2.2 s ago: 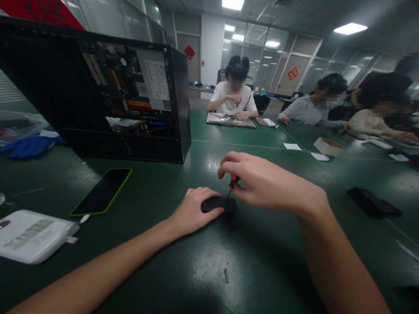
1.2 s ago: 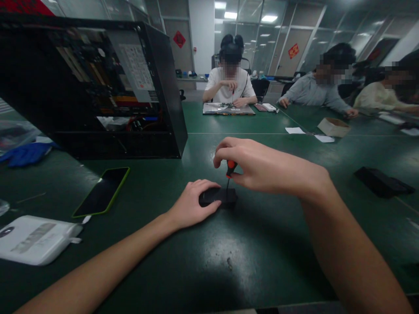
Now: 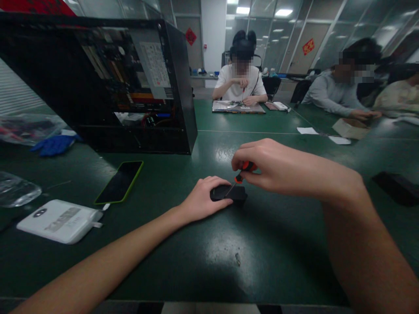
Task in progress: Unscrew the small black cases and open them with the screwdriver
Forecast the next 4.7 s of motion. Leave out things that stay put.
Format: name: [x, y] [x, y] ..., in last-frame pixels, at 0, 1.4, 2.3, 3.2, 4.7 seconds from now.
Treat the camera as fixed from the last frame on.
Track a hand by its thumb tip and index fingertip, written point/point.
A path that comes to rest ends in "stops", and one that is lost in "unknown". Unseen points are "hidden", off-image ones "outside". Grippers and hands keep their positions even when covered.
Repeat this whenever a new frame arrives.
orange and black screwdriver: [240, 177] [230, 179] [230, 180] [229, 183] hidden
right hand: [244, 174]/[240, 178] [231, 170]/[223, 171] [228, 181]/[220, 182] [235, 182]/[225, 185] unknown

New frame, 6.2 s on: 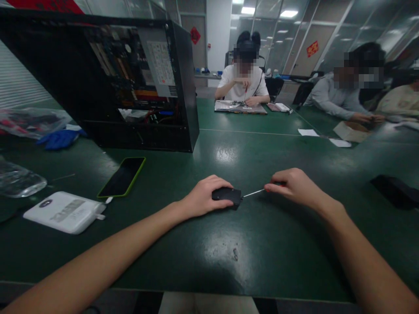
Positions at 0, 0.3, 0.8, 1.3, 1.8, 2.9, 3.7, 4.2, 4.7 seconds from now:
orange and black screwdriver: [267, 188] [265, 188] [266, 191] [265, 198] [257, 196] [253, 195] [245, 194] stops
left hand: [233, 205]/[233, 191] [232, 206]/[234, 193] [232, 207]/[234, 193] [233, 206]/[233, 192] [232, 201]/[231, 187] [232, 200]/[230, 186] [228, 200]/[227, 186] [219, 196]/[222, 182] [221, 195]/[223, 181]
right hand: [264, 189]/[272, 193] [262, 189]/[275, 188] [259, 196]/[274, 193] [260, 202]/[269, 206] [249, 203]/[257, 202] [245, 200]/[250, 200] [243, 200]/[240, 193] [246, 202]/[243, 197] [244, 201]/[244, 191]

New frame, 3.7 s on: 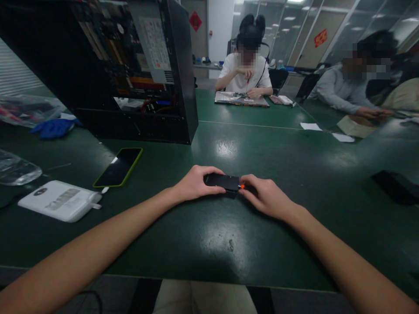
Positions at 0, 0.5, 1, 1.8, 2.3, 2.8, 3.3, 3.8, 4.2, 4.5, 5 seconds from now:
orange and black screwdriver: [244, 187] [245, 188] [244, 188] [243, 190] [244, 187] [240, 189] [239, 188] [244, 188] [250, 181] [250, 171] [245, 174]
flat black case lid: [223, 181] [225, 182] [225, 179] [225, 178] [226, 176] [226, 178] [224, 177] [224, 178] [220, 166] [210, 170] [208, 174]
left hand: [226, 192]/[226, 179] [217, 189]/[220, 175] [219, 187]/[221, 173] [221, 188]/[221, 173] [221, 185]/[223, 170] [223, 187]/[224, 171] [223, 186]/[224, 170] [223, 186]/[225, 171] [214, 163]/[216, 166] [208, 159]/[208, 166] [210, 166]/[211, 166]
right hand: [241, 193]/[238, 186] [244, 195]/[241, 190] [242, 193]/[243, 184] [243, 196]/[246, 191] [247, 192]/[245, 187] [241, 196]/[238, 191] [239, 194]/[230, 179] [243, 193]/[237, 177] [248, 187]/[244, 171] [251, 178]/[246, 167] [249, 182]/[242, 174]

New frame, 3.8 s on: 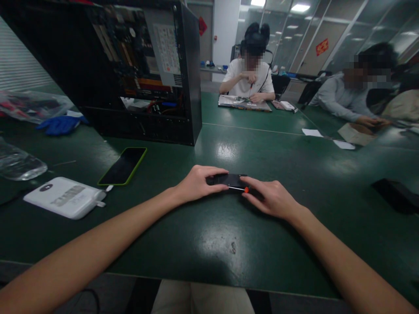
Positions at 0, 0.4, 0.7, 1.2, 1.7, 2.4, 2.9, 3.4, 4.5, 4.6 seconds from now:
orange and black screwdriver: [247, 190] [253, 184] [254, 175] [248, 177] [246, 180] [248, 184] stops
flat black case lid: [229, 180] [226, 168] [215, 172] [213, 175] [212, 173] [216, 171] [221, 171] [220, 163] stops
left hand: [226, 188]/[228, 173] [218, 165]/[220, 168] [212, 161]/[212, 168] [214, 168]/[214, 167] [214, 174]/[212, 174] [214, 165]/[211, 168] [218, 166]/[218, 165] [218, 166]/[218, 157] [219, 170]/[219, 159] [219, 170]/[220, 159]
right hand: [246, 196]/[240, 180] [251, 190]/[248, 174] [254, 181]/[249, 170] [251, 185]/[245, 177] [250, 190]/[242, 170] [235, 199]/[232, 177] [230, 203]/[227, 182] [225, 205]/[221, 184] [228, 205]/[220, 185] [228, 205]/[219, 187]

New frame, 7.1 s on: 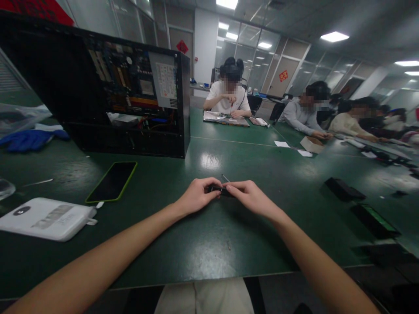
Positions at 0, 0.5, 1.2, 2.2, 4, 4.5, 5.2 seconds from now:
flat black case lid: [224, 190] [241, 195] [405, 217] [376, 214] [354, 209] [351, 206] [351, 206]
small closed black case: [344, 190] [344, 190] [344, 190] [344, 190] [344, 190] [344, 190] [318, 172]
left hand: [222, 193]/[224, 190] [222, 194]/[225, 189] [221, 193]/[226, 192] [221, 198]/[226, 196] [222, 201]/[228, 203] [221, 201]/[228, 202] [220, 195]/[226, 192]
right hand: [227, 189]/[218, 190] [247, 195]/[238, 192] [390, 215]/[390, 209] [371, 212]/[373, 212] [368, 213]/[370, 209] [353, 201]/[370, 201] [314, 175]/[325, 173]

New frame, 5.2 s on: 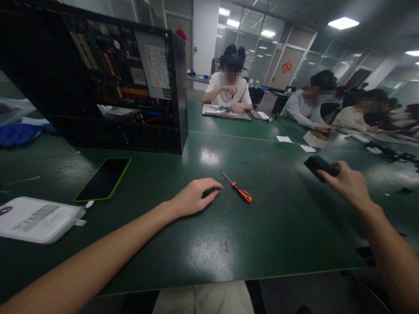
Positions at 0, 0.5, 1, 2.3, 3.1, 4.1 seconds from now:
orange and black screwdriver: [237, 188] [237, 188] [232, 186] [245, 172] [242, 172] [245, 175]
small closed black case: [322, 168] [220, 188] [220, 192] [222, 197] stops
left hand: [218, 193]/[224, 191] [211, 178]/[217, 171] [219, 194]/[222, 185] [225, 201]/[228, 190] stops
right hand: [318, 172]/[329, 170] [223, 197]/[226, 189] [242, 198]/[239, 186] [250, 164]/[245, 158] [236, 175]/[229, 175] [245, 176]/[234, 163]

